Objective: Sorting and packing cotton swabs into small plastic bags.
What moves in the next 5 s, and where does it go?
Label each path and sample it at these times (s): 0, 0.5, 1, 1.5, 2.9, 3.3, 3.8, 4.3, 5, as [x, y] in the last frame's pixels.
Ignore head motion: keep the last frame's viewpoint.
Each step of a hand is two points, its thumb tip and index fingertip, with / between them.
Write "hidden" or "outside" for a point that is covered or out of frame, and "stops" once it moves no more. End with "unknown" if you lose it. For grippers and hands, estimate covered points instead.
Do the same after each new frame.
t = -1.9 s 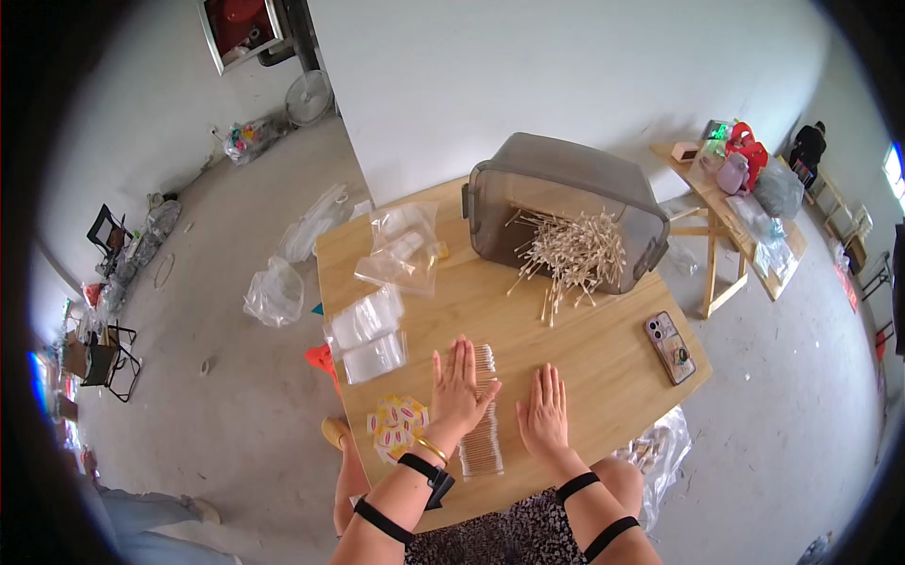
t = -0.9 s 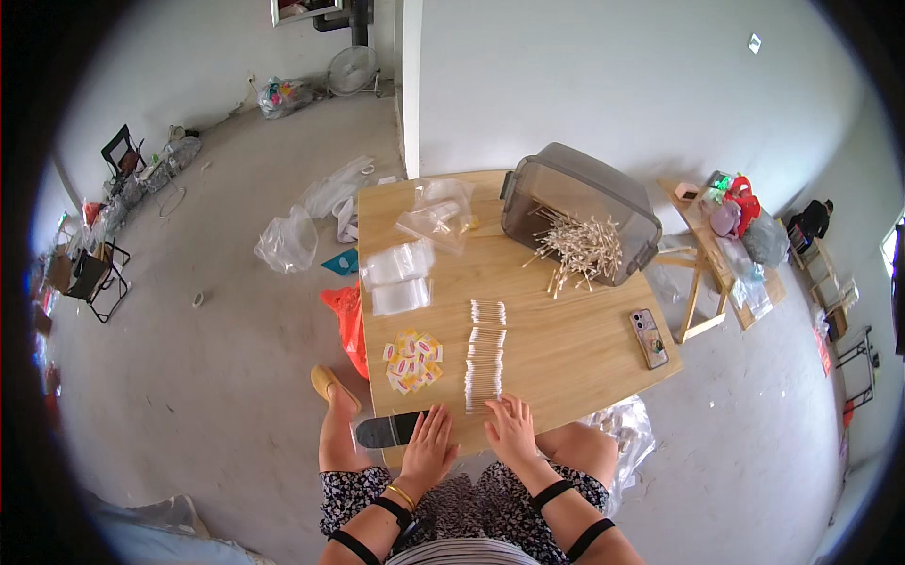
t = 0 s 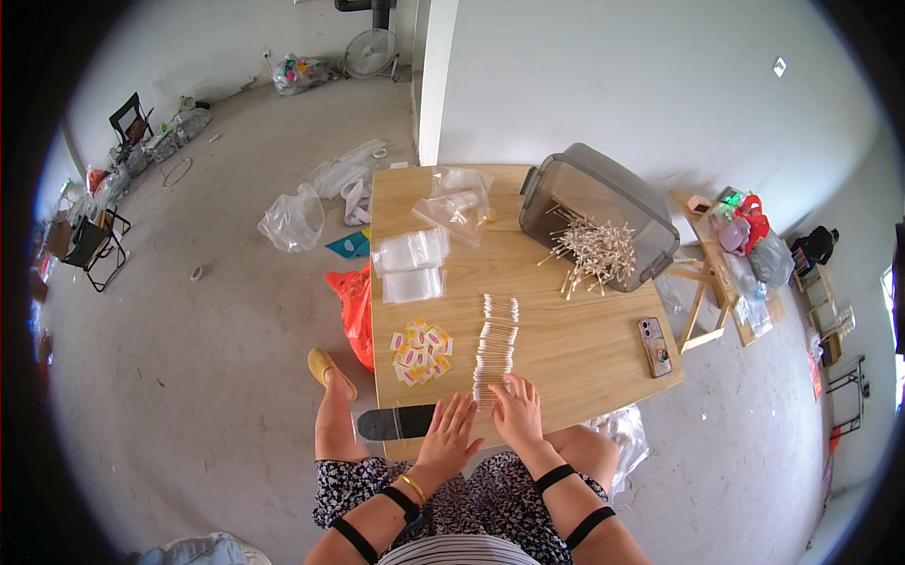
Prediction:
bunch of cotton swabs: [488, 391] [488, 396] [491, 404] [486, 409] [486, 411] [491, 405] [481, 406] [474, 408] hidden
left hand: [482, 439]/[473, 403] [498, 426]/[483, 389] unknown
right hand: [497, 405]/[493, 388] [499, 400]/[494, 385] [504, 407]/[503, 389] [477, 433]/[507, 393] [486, 438]/[514, 397] [488, 436]/[514, 397] [474, 430]/[499, 391] [465, 430]/[489, 390] unknown

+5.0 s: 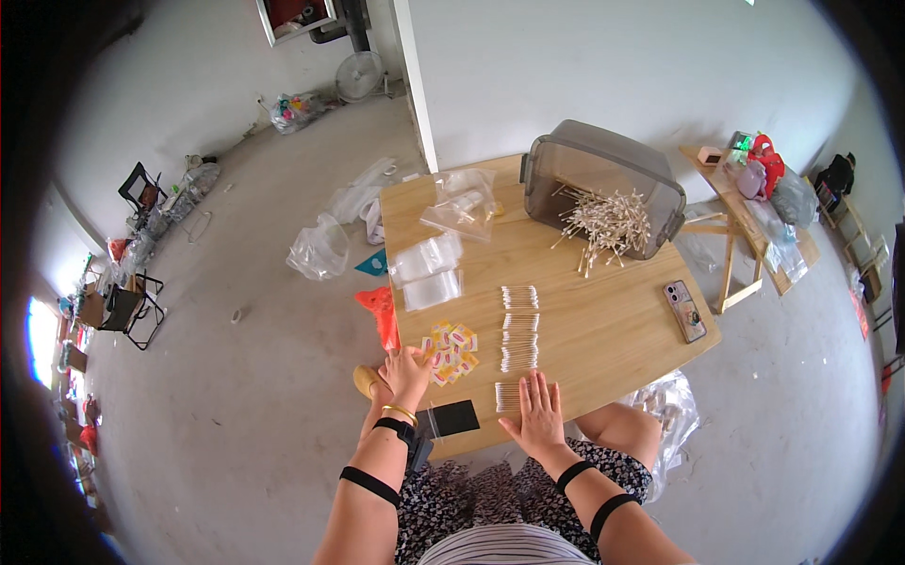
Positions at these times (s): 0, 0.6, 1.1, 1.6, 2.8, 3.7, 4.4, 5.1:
bunch of cotton swabs: hidden hidden [512, 396] [507, 396] hidden [441, 421] [419, 427] [419, 427]
small yellow and pink label: hidden [473, 382] [501, 386] hidden hidden [437, 419] [416, 426] [416, 426]
left hand: [432, 358]/[417, 353] [470, 381]/[466, 377] [498, 392]/[484, 383] [497, 400]/[491, 382] [440, 418]/[430, 418] [425, 418]/[417, 413] [378, 427]/[381, 427] [468, 417]/[468, 407]

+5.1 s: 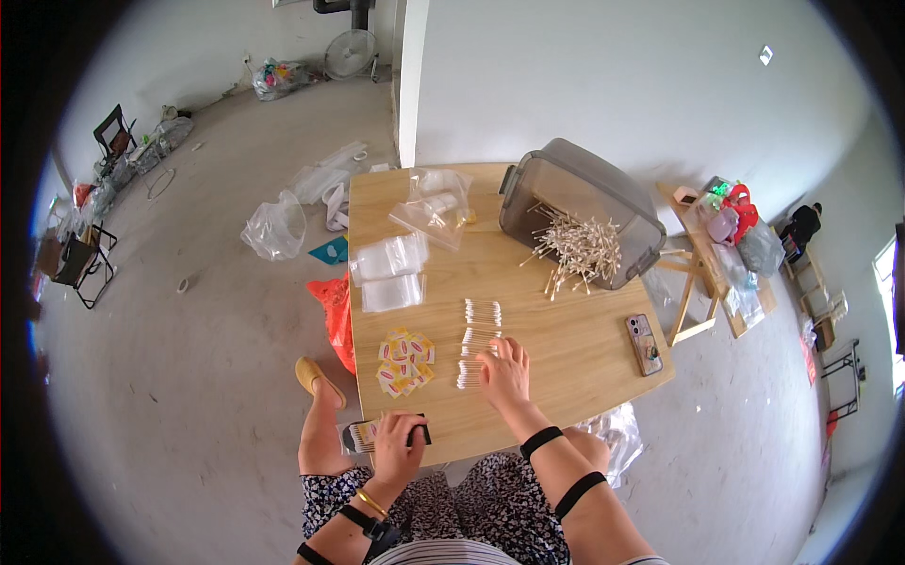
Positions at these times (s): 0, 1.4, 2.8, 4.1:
bunch of cotton swabs: [474, 374] [479, 391] [405, 432] [385, 434]
left hand: [420, 431]/[421, 422] [476, 412]/[455, 372] [346, 409]/[349, 432] [360, 414]/[363, 422]
right hand: [485, 368]/[479, 359] [479, 413]/[500, 375] [412, 445]/[420, 405] [395, 458]/[405, 407]

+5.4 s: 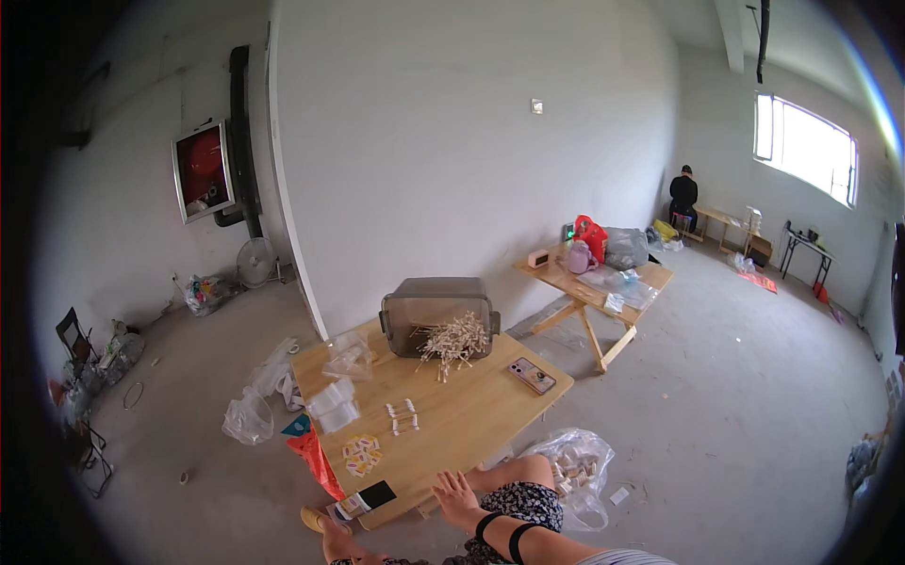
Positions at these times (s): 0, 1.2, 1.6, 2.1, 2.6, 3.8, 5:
left hand: [411, 560]/[407, 553] [366, 447]/[370, 456] [448, 418]/[446, 417] [445, 415]/[445, 409] [450, 471]/[449, 463] [493, 448]/[492, 440] [494, 454]/[492, 448]
right hand: [443, 506]/[434, 485] [397, 489]/[394, 474] [448, 397]/[447, 386] [487, 412]/[485, 409] [487, 453]/[491, 449] [500, 463]/[502, 461] [501, 473]/[501, 470]

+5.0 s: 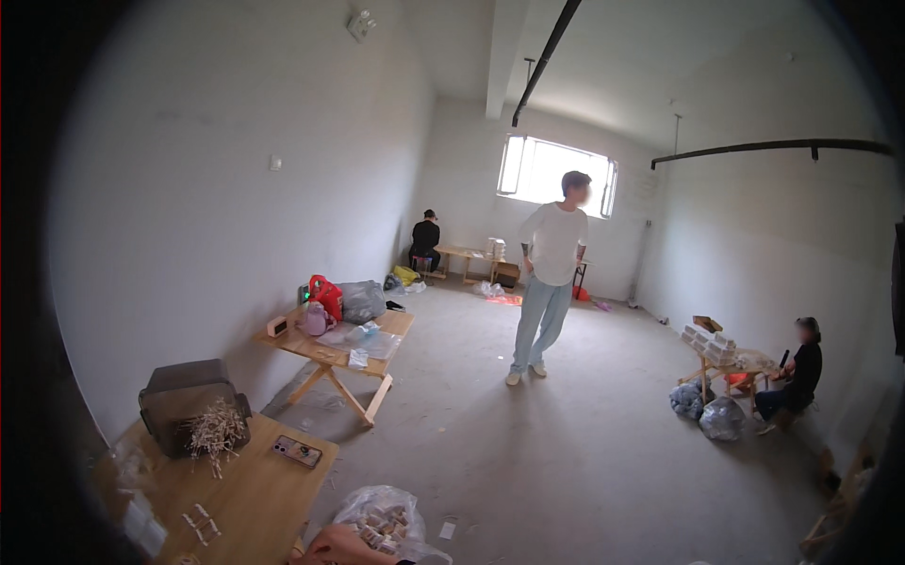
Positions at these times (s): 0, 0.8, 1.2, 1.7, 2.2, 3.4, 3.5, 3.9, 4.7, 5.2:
bunch of cotton swabs: [206, 531] [206, 531] [206, 531] [210, 534] [213, 536] [216, 540] [216, 539] [217, 538] [226, 543] [228, 544]
left hand: [301, 537]/[297, 531] outside outside outside outside [244, 553]/[213, 539] [244, 553]/[213, 539] [246, 556]/[216, 542] [257, 562]/[222, 542] [260, 564]/[224, 544]
right hand: [316, 553]/[316, 550] [311, 550]/[310, 537] [274, 541]/[276, 543] [223, 534]/[215, 527] [224, 534]/[218, 533] [223, 530]/[219, 532] [224, 530]/[220, 532] [229, 528]/[223, 529] [261, 547]/[249, 534] [262, 552]/[248, 537]

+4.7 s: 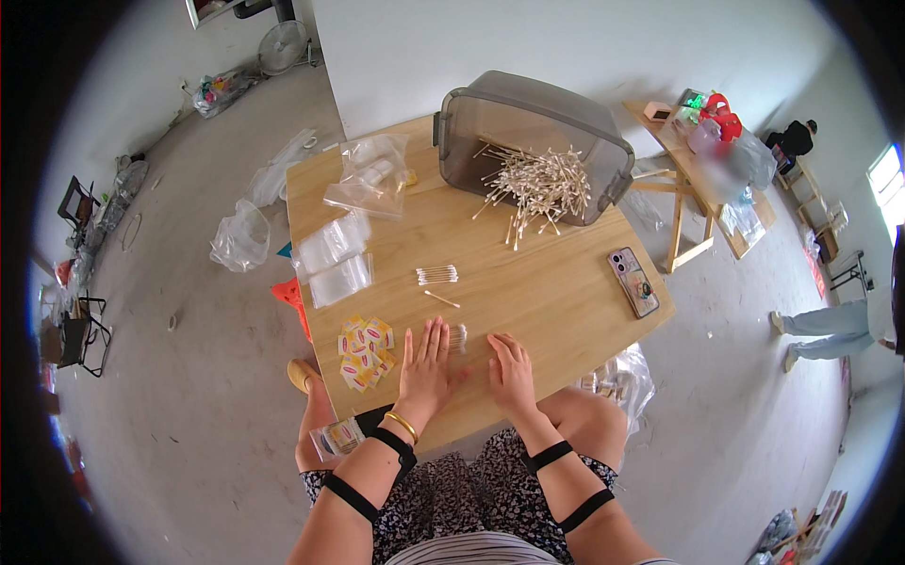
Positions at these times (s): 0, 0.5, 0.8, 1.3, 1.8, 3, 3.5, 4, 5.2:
left hand: [469, 369]/[444, 324] [470, 375]/[445, 327] [469, 374]/[446, 328] [445, 365]/[410, 325] [449, 340]/[428, 305] [453, 367]/[419, 328] [456, 368]/[435, 333] [455, 370]/[425, 331] [461, 373]/[427, 334]
right hand: [493, 360]/[492, 336] [488, 366]/[488, 340] [472, 373]/[461, 343] [448, 371]/[469, 324] [438, 368]/[459, 324] [440, 368]/[460, 318] [449, 360]/[454, 315] [454, 367]/[469, 320] [443, 375]/[461, 326]

